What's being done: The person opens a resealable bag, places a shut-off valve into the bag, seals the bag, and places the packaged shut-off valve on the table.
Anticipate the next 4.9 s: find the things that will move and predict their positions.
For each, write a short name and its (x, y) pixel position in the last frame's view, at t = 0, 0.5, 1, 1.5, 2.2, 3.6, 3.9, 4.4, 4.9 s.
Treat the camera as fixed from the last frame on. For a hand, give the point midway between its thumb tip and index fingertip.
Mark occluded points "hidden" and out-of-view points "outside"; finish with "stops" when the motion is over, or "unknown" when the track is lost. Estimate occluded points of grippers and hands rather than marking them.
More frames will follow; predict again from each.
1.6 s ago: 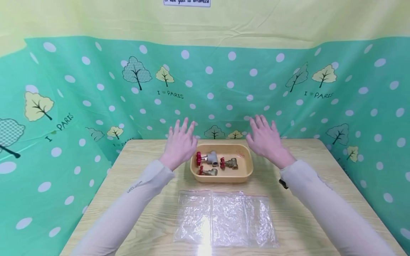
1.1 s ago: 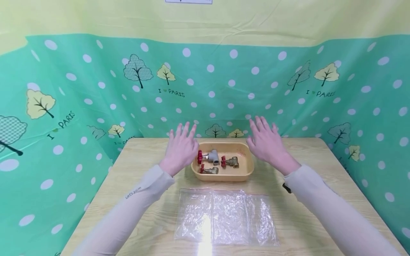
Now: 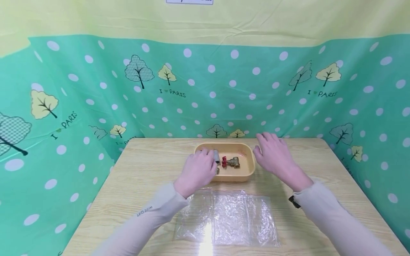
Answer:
left hand: (212, 158) (225, 178) (231, 197) (237, 203) (243, 212) (245, 218) stops
right hand: (256, 140) (262, 149) (268, 164) (267, 175) (262, 194) (262, 200) (263, 201) stops

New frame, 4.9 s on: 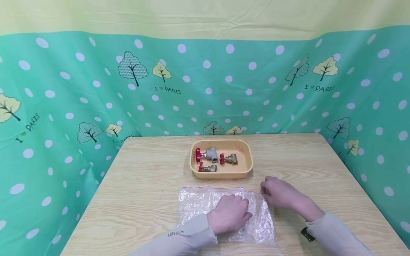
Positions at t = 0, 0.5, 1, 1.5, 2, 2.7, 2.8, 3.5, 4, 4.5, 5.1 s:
small clear resealable bag: (259, 217) (260, 216) (260, 215) (262, 215) (260, 213) (253, 200) (252, 199) (245, 194) (243, 193) (242, 194) (239, 195)
left hand: (245, 216) (244, 215) (248, 209) (248, 213) (250, 206) (253, 191) (252, 189) (247, 183) (245, 183) (235, 184) (236, 186)
right hand: (263, 198) (266, 198) (268, 197) (267, 194) (266, 193) (258, 189) (255, 189) (244, 183) (247, 183) (245, 186) (238, 187)

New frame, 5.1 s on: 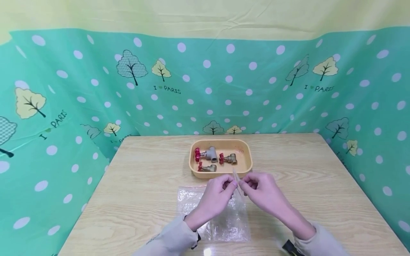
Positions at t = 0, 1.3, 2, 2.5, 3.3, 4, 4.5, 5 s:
left hand: (236, 186) (229, 191) (241, 187) (243, 188) (241, 186) (239, 201) (238, 194) (241, 185)
right hand: (238, 187) (248, 191) (246, 190) (250, 190) (236, 198) (237, 188) (237, 183) (232, 193)

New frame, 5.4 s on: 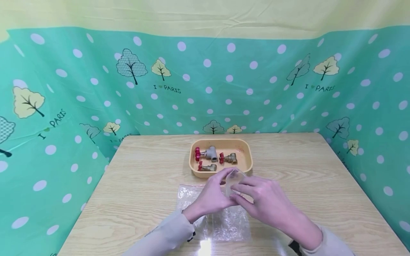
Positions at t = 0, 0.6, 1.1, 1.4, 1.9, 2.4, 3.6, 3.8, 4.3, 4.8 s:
small clear resealable bag: (235, 189) (233, 193) (232, 194) (232, 194) (232, 196) stops
right hand: (229, 195) (245, 156) (237, 142) (235, 142) (233, 147) (231, 157) (232, 162) (232, 163) (232, 163) (230, 161)

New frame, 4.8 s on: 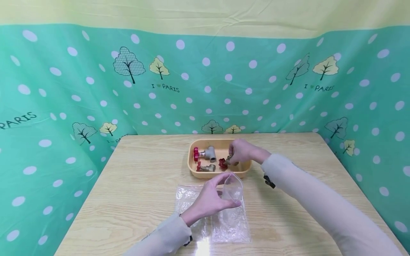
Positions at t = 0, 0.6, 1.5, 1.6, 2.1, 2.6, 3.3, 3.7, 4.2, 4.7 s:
brass shut-off valve with red handwheel: (227, 161) (228, 159) (231, 152) (231, 152) (235, 152) (237, 154) (240, 166) (239, 174) (237, 180) (236, 183)
right hand: (229, 161) (227, 160) (231, 151) (233, 150) (236, 150) (238, 152) (241, 164) (240, 172) (238, 177) (238, 179)

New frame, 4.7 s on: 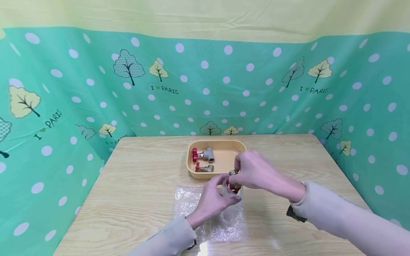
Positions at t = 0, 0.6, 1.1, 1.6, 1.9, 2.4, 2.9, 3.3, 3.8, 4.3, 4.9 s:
brass shut-off valve with red handwheel: (234, 181) (234, 183) (234, 184) (233, 185) (233, 185) (233, 187) (232, 190) (231, 192) stops
left hand: (235, 189) (236, 189) (236, 189) (229, 194) stops
right hand: (236, 178) (234, 182) (234, 183) (232, 184) (233, 184) (234, 187) (234, 188) (235, 191) (234, 192) (234, 190) (236, 188)

